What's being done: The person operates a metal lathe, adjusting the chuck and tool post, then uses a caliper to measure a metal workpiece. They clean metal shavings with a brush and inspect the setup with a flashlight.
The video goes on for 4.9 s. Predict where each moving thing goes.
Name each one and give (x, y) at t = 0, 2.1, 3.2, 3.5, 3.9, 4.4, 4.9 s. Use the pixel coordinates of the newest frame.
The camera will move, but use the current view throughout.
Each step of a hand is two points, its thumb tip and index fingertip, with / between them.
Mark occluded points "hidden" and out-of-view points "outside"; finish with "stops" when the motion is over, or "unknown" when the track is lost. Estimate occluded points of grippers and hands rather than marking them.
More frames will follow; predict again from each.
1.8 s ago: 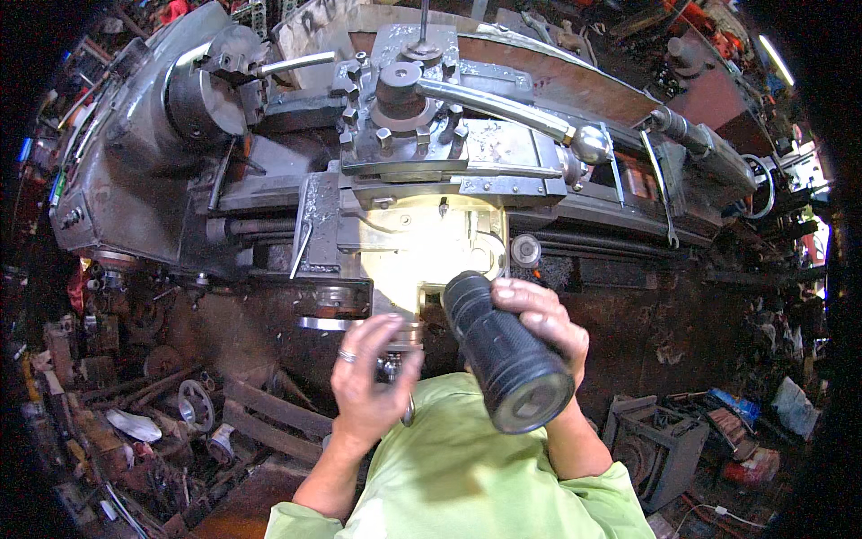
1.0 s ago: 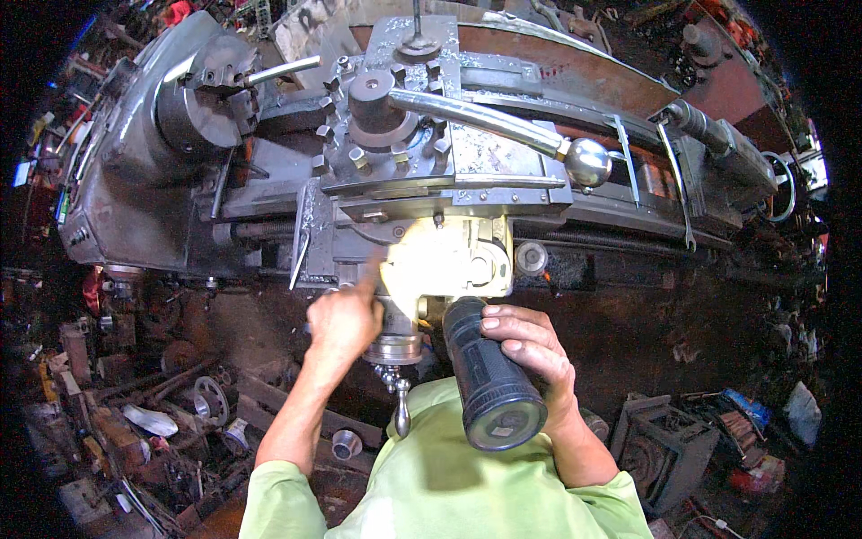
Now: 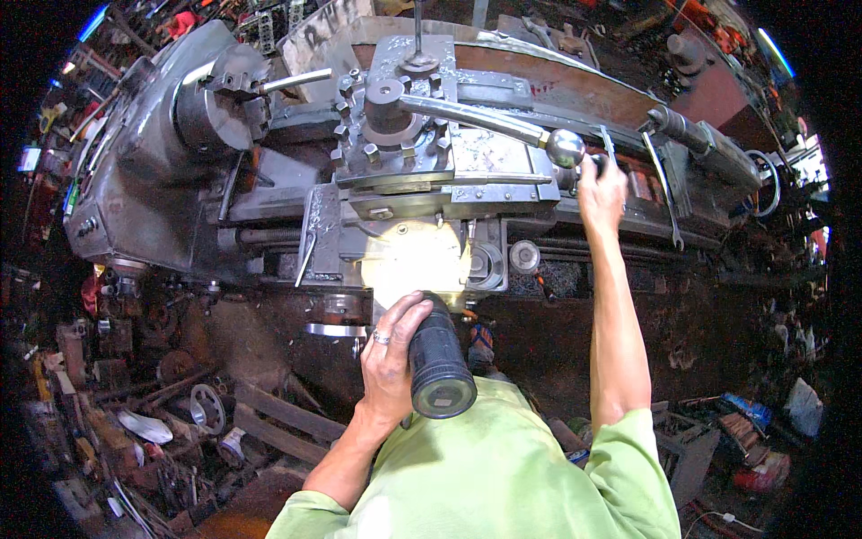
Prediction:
black flashlight: (436, 356) (298, 267) (299, 282) (292, 302) (328, 305) (332, 300) (315, 316)
lathe compound slide with tool post: (451, 154) (434, 162) (437, 164) (448, 187) (442, 191) (439, 189) (441, 160)
left hand: (448, 345)/(423, 304) (380, 276)/(323, 219) (378, 283)/(314, 222) (379, 310)/(294, 237) (405, 315)/(334, 243) (401, 299)/(336, 241) (375, 296)/(312, 262)
right hand: (583, 160)/(604, 159) (567, 145)/(565, 150) (569, 148)/(568, 151) (575, 155)/(571, 159) (574, 158)/(570, 162) (572, 157)/(569, 160) (569, 145)/(569, 146)

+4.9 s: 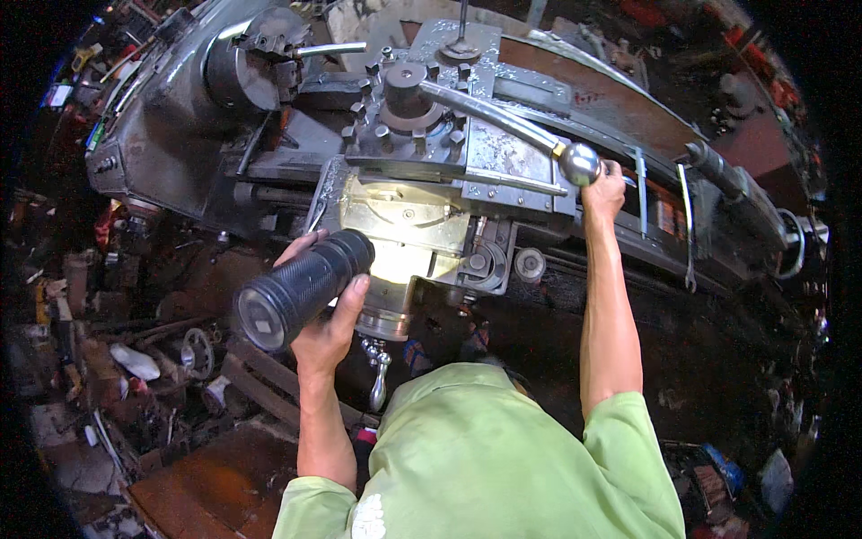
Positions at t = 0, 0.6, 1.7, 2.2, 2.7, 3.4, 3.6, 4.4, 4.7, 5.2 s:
black flashlight: (303, 287) (315, 309) (337, 303) (336, 306) (332, 305) (339, 316) (330, 319) (334, 304) (341, 300) (355, 295)
lathe compound slide with tool post: (466, 151) (509, 133) (490, 143) (486, 140) (485, 143) (484, 140) (486, 139) (478, 144) stops
left hand: (365, 277)/(310, 233) (365, 310)/(320, 264) (386, 304)/(343, 257) (384, 306)/(344, 259) (382, 301)/(347, 256) (381, 319)/(345, 273) (377, 324)/(337, 277) (383, 306)/(344, 258) (393, 299)/(355, 249) (396, 298)/(360, 248)

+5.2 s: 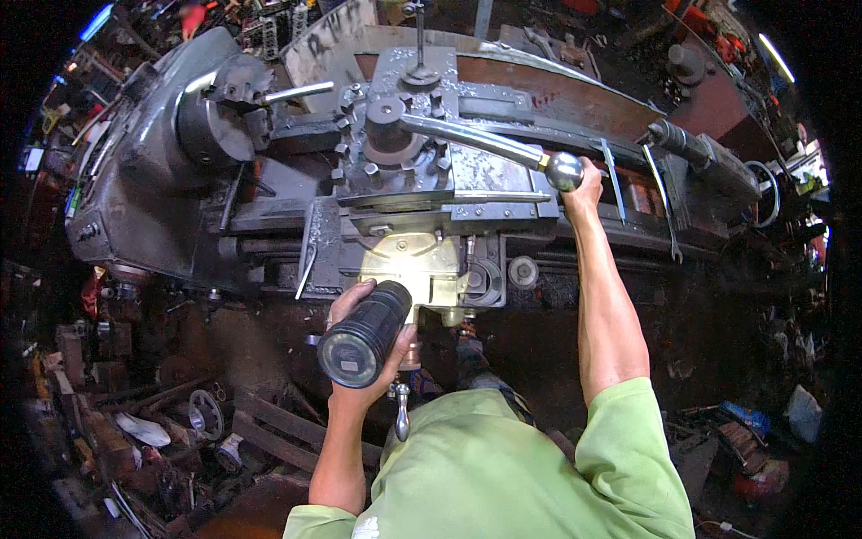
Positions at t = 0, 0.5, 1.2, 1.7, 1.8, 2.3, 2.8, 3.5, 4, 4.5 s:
black flashlight: (365, 333) (355, 324) (377, 347) stops
lathe compound slide with tool post: (453, 171) (452, 171) (446, 184) (449, 189) (451, 189) (452, 190) (450, 189) (445, 176) (444, 174) (444, 169)

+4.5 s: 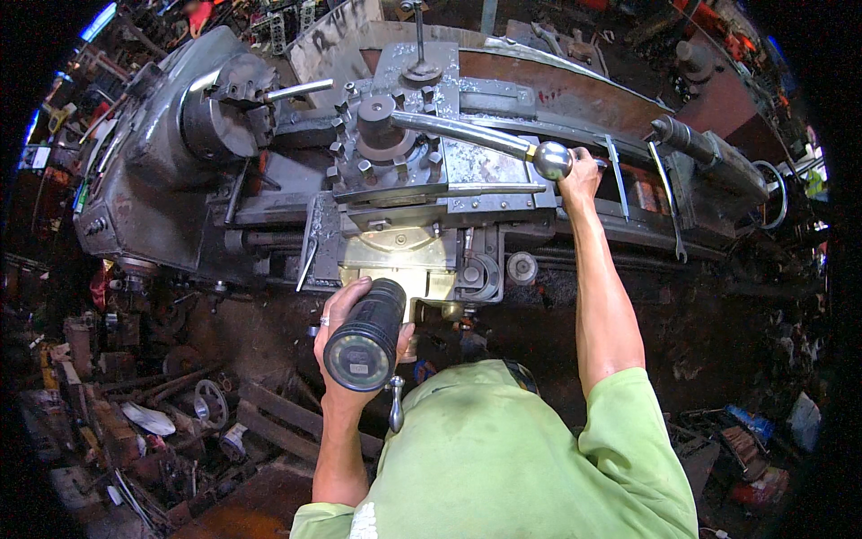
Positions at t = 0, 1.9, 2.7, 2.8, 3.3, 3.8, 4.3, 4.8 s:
lathe compound slide with tool post: (446, 164) (449, 168) (450, 169) (449, 168) (446, 167) (448, 170) (447, 186) (446, 191)
left hand: (410, 326)/(366, 284) (417, 330)/(379, 288) (414, 324)/(375, 280) (414, 327)/(376, 283) (414, 329)/(373, 284) (415, 324)/(375, 280) (422, 328)/(381, 282) (419, 313)/(372, 265)

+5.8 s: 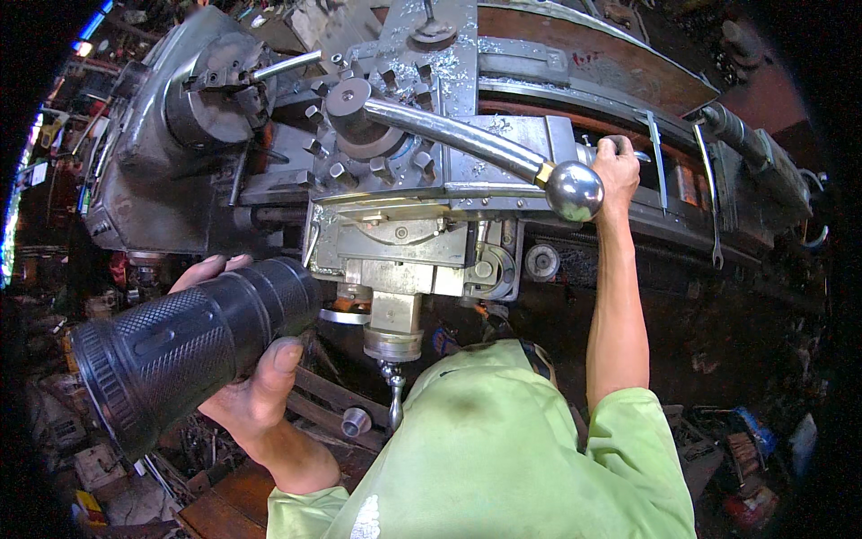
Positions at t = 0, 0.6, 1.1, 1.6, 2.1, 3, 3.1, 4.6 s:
black flashlight: (195, 344) (215, 349) (251, 342) (276, 350) (280, 343) (286, 343) (285, 338) (289, 335)
lathe compound slide with tool post: (450, 156) (446, 150) (448, 141) (452, 129) stops
left hand: (293, 340)/(186, 264) (321, 340)/(218, 268) (346, 339)/(266, 279) (355, 349)/(283, 305) (358, 348)/(288, 301) (362, 349)/(295, 298) (362, 347)/(295, 297) (358, 342)/(295, 296)

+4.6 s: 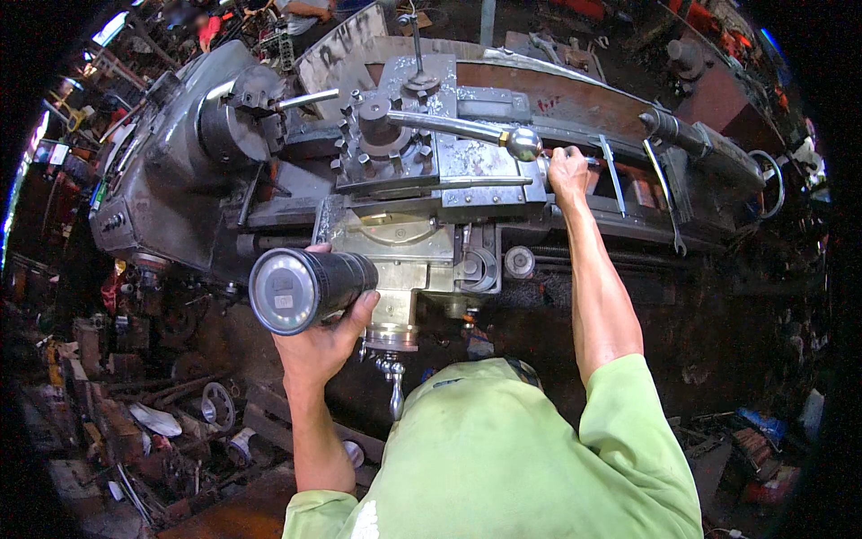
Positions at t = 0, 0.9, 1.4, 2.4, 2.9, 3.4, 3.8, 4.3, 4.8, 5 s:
black flashlight: (311, 286) (309, 280) (317, 272) (312, 273) (312, 268) (314, 266) (338, 335) (359, 355) stops
left hand: (371, 295)/(321, 251) (367, 293)/(321, 251) (377, 287)/(329, 246) (360, 289)/(320, 245) (369, 284)/(325, 241) (372, 282)/(327, 238) (378, 323)/(340, 275) (397, 345)/(363, 298) stops

